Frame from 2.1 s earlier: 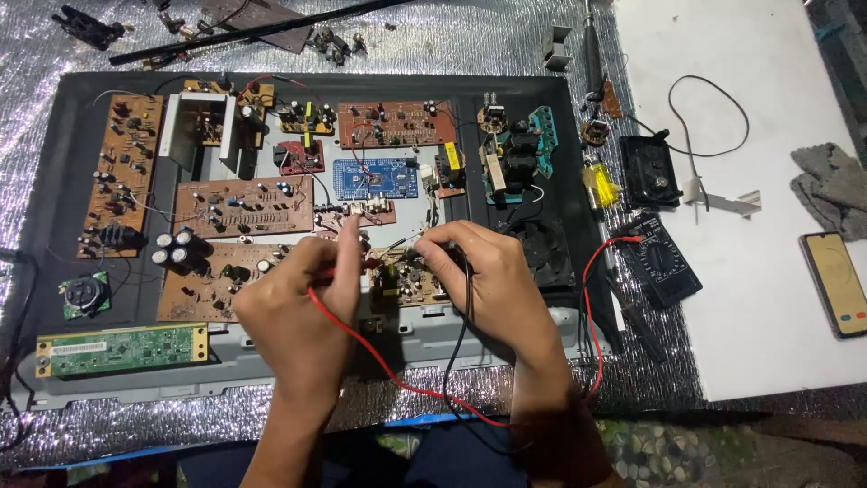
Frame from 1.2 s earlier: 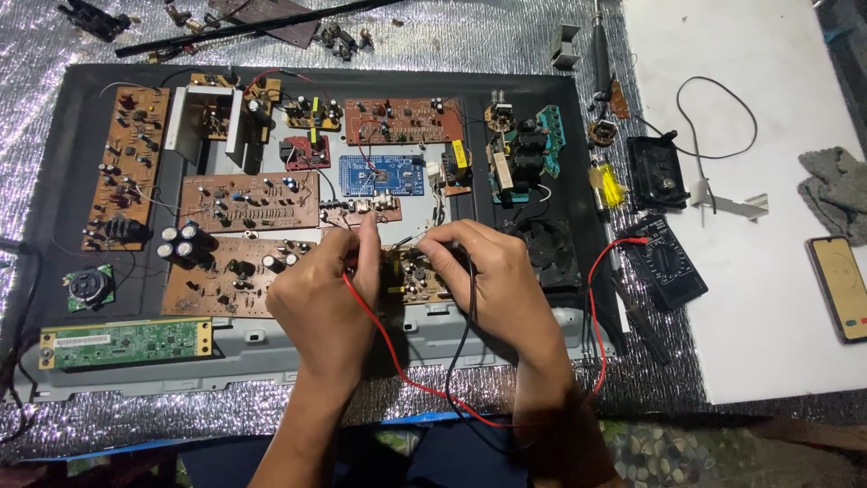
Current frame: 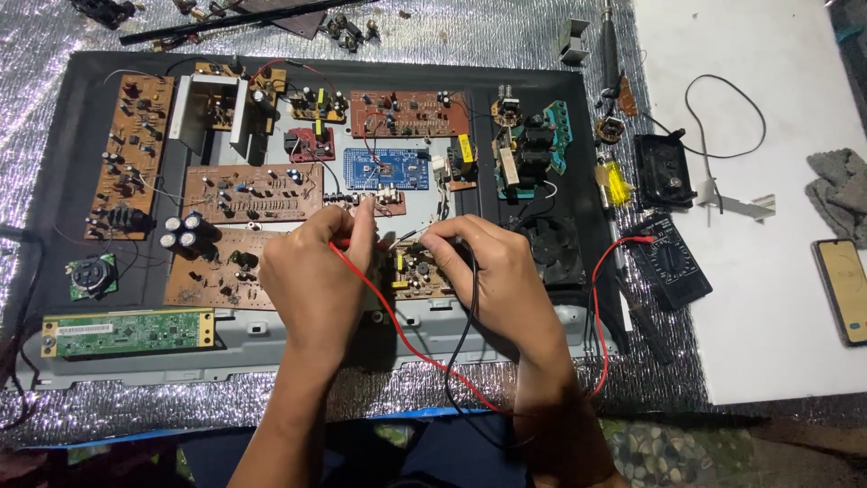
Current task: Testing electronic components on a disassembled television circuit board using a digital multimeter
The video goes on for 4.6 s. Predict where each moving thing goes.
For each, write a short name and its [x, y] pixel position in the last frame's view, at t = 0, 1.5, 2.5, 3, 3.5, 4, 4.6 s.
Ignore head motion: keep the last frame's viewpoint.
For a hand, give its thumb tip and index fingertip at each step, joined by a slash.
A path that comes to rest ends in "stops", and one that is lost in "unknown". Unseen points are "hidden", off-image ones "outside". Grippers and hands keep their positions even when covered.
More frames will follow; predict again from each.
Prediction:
red multimeter test probe: [345, 244] [348, 284] [379, 285] [383, 282] [382, 278] [380, 280] [378, 284]
black multimeter test probe: [458, 245] [479, 250] [465, 256] stops
left hand: [367, 203]/[355, 243] [367, 238]/[359, 274] [394, 239]/[394, 276] [397, 238]/[393, 276] [395, 238]/[390, 269] [402, 241]/[391, 272] [390, 245]/[385, 271]
right hand: [427, 239]/[422, 244] [448, 244]/[446, 240] [436, 248]/[428, 259] [437, 243]/[431, 257] [436, 245]/[430, 256] [436, 246]/[430, 257] [440, 253]/[440, 246]

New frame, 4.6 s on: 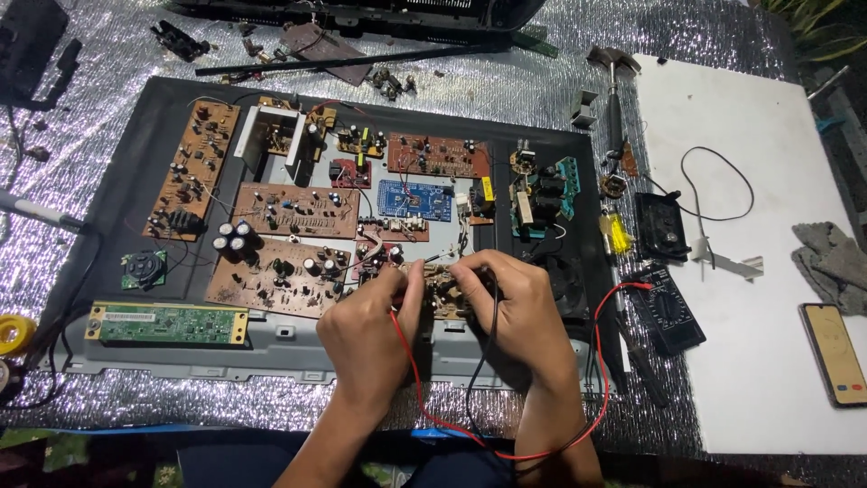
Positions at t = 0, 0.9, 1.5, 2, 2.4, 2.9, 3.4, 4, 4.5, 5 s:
red multimeter test probe: [398, 301] [397, 301] [397, 302] [399, 301] [399, 302] [398, 302] [394, 306] [390, 327] [394, 327] [398, 331]
left hand: [412, 266]/[405, 289] [412, 269]/[404, 293] [412, 267]/[403, 293] [411, 268]/[405, 289] [411, 266]/[404, 290] [410, 267]/[404, 289] [410, 270]/[398, 300] [409, 285]/[398, 320] [414, 289]/[404, 317] [417, 289]/[412, 315]

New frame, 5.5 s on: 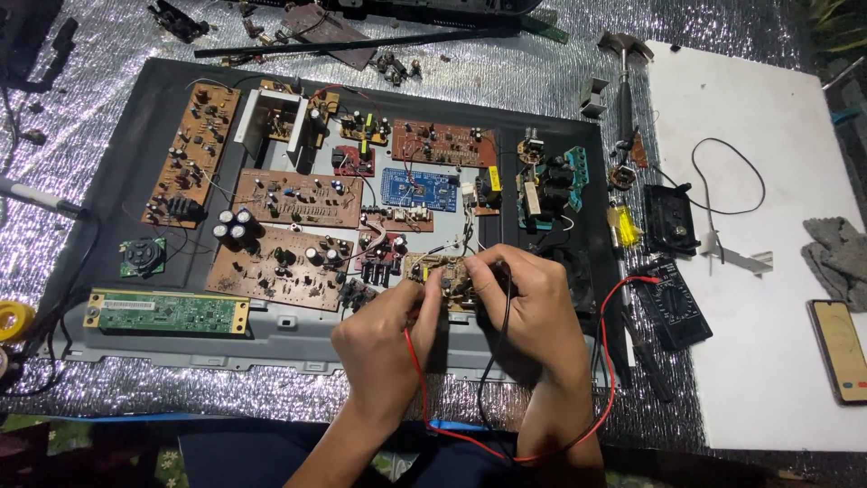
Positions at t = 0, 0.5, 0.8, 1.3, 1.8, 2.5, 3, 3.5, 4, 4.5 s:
red multimeter test probe: [412, 319] [411, 322] [417, 321] [420, 320] [411, 324] [295, 340] [251, 341] [252, 338] [266, 333] [264, 332]
black multimeter test probe: [499, 272] [501, 272] [499, 272] [499, 272] [499, 273] [479, 270] [371, 264] [359, 271] [345, 269] [357, 270]
left hand: [432, 277]/[423, 307] [433, 277]/[427, 306] [437, 275]/[433, 304] [437, 275]/[431, 309] [432, 280]/[426, 307] [314, 287]/[315, 313] [261, 294]/[267, 324] [257, 293]/[262, 325] [273, 288]/[276, 319] [270, 287]/[272, 332]
right hand: [471, 266]/[472, 268] [476, 265]/[475, 270] [474, 264]/[476, 272] [475, 264]/[477, 271] [474, 267]/[477, 271] [445, 267]/[442, 267] [338, 271]/[339, 260] [326, 277]/[327, 269] [315, 271]/[319, 269] [324, 272]/[327, 265]

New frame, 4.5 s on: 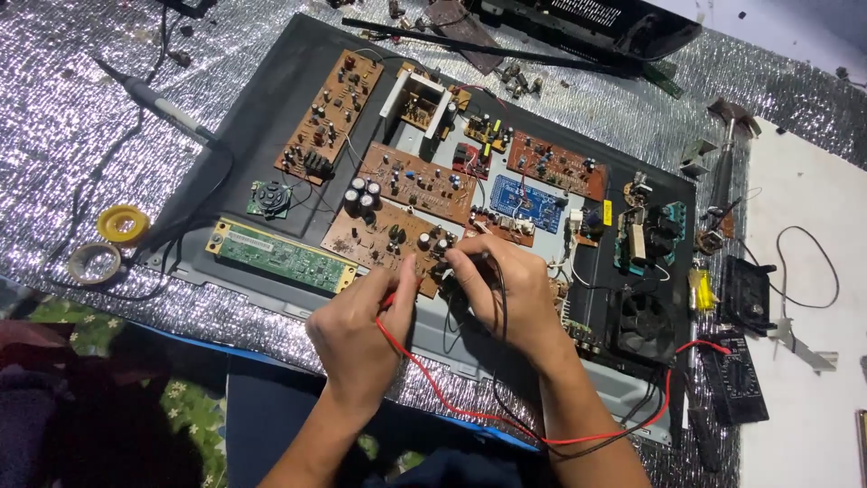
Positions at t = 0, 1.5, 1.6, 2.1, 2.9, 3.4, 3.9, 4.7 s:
red multimeter test probe: [389, 301] [388, 293] [388, 292] [384, 291] [385, 290] [392, 279] [393, 278] [401, 282]
black multimeter test probe: [482, 264] [480, 266] [480, 265] [478, 265] [480, 262] [487, 258] [491, 258] [507, 252]
left hand: [403, 260]/[395, 303] [413, 251]/[404, 289] [414, 250]/[406, 291] [408, 248]/[403, 288] [407, 248]/[403, 285] [413, 238]/[408, 278] [413, 236]/[409, 278] [424, 241]/[422, 276]
right hand: [452, 258]/[453, 252] [451, 250]/[448, 258] [451, 250]/[448, 258] [450, 248]/[446, 258] [452, 248]/[450, 255] [458, 243]/[456, 249] [463, 242]/[458, 248] [480, 235]/[475, 244]

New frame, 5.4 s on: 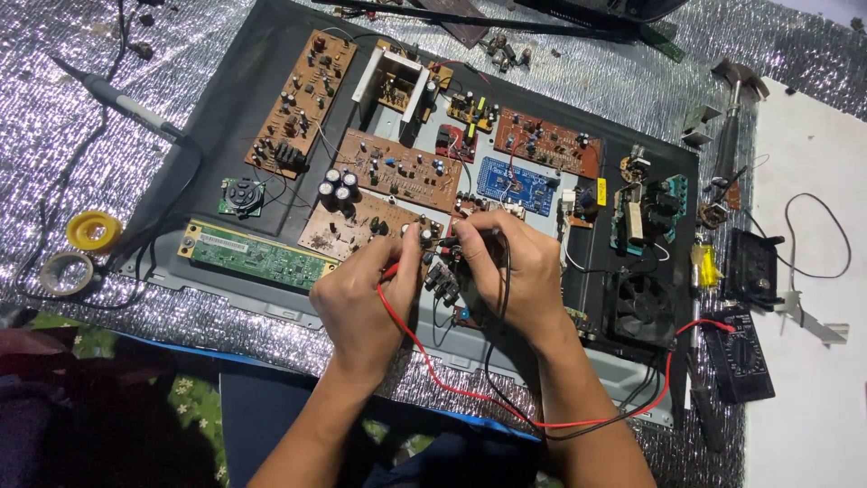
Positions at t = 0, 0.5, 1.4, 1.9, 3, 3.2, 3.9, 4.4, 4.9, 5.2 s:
red multimeter test probe: [390, 272] [401, 266] [375, 254] [382, 242] [381, 228] [379, 227] [376, 227] [376, 227] [375, 220] [364, 210]
black multimeter test probe: [490, 243] [481, 242] [517, 229] [516, 220] [472, 216] [472, 214] [479, 212] [475, 208] stops
left hand: [410, 228]/[412, 265] [424, 224]/[419, 257] [395, 207]/[397, 242] [405, 197]/[405, 235] [405, 191]/[394, 228] [404, 190]/[394, 226] [403, 191]/[391, 230] [399, 190]/[388, 233] [404, 183]/[385, 228] [389, 160]/[387, 212]
right hand: [461, 225]/[458, 233] [454, 226]/[453, 235] [487, 210]/[479, 221] [491, 197]/[482, 206] [444, 201]/[441, 215] [444, 200]/[442, 214] [448, 199]/[444, 211] stops

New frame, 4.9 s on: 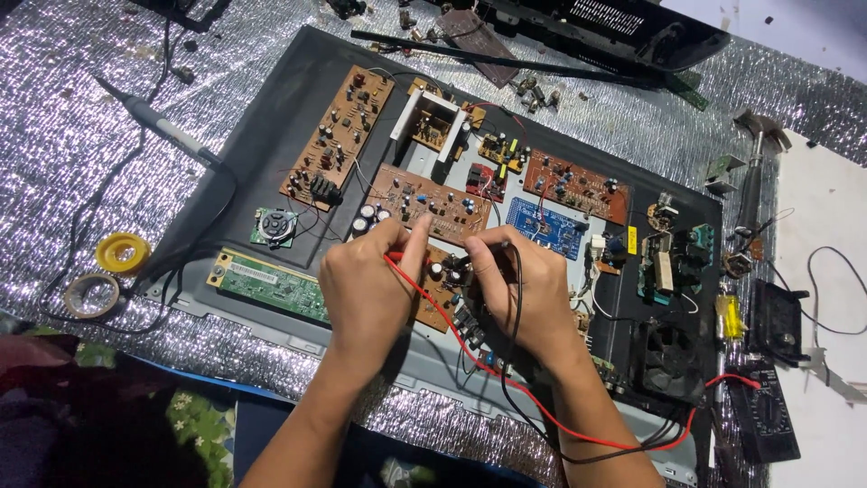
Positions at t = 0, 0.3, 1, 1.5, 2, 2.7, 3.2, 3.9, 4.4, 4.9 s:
red multimeter test probe: [398, 256] [392, 249] [410, 284] [414, 286] [409, 286] [384, 287] [386, 287] [386, 285] [383, 291] [369, 316]
black multimeter test probe: [500, 253] [496, 254] [489, 262] [487, 262] [493, 262] [464, 277] stops
left hand: [430, 221]/[408, 264] [420, 201]/[414, 251] [433, 234]/[427, 287] [437, 235]/[430, 282] [435, 240]/[426, 288] [407, 241]/[399, 288] [406, 239]/[400, 289] [407, 237]/[400, 287] [404, 242]/[401, 292] [386, 267]/[380, 319]
right hand: [470, 240]/[465, 250] [469, 240]/[465, 248] [461, 244]/[458, 258] [459, 244]/[457, 257] [466, 242]/[460, 257] [437, 261]/[434, 268] [437, 262]/[431, 268] [437, 260]/[431, 267] [439, 257]/[432, 267] [438, 271]/[438, 276]

